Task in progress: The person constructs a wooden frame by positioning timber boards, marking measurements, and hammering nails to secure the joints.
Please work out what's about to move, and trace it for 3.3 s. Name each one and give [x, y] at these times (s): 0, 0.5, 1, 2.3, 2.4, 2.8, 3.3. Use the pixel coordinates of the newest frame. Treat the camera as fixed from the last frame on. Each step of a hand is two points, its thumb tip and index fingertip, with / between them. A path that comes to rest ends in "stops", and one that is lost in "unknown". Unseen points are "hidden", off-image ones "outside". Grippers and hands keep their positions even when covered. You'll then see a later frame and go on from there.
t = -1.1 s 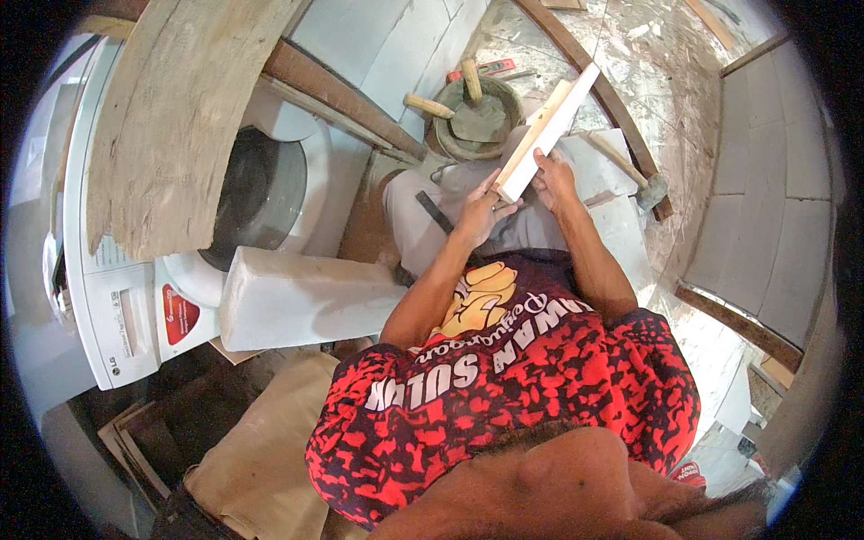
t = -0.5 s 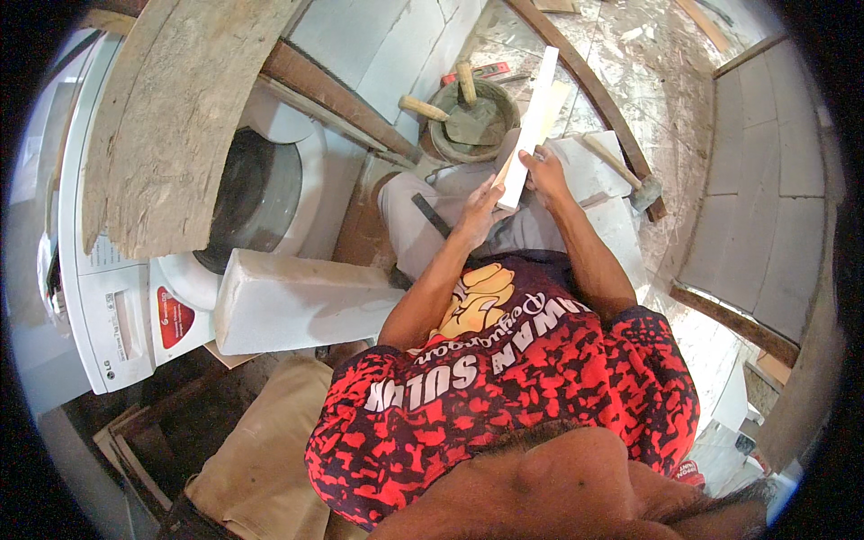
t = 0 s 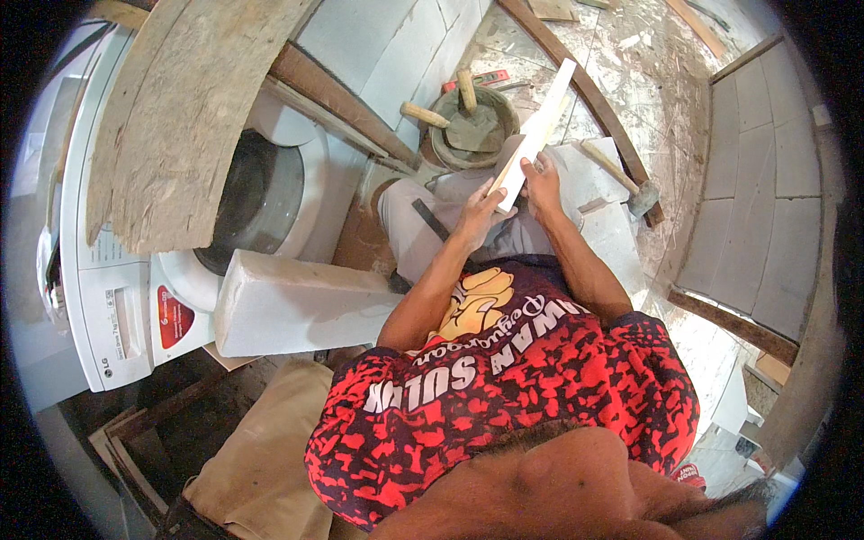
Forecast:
left hand: [503, 188]/[502, 181] [508, 190]/[500, 175] [513, 194]/[509, 178] [514, 192]/[521, 181] [515, 192]/[521, 182] [527, 198]/[519, 183] [511, 205]/[506, 185]
right hand: [524, 158]/[532, 152] [537, 163]/[548, 161] [530, 156]/[551, 148] [523, 158]/[539, 143] [521, 159]/[537, 145] [521, 161]/[537, 145] [533, 148]/[551, 144]

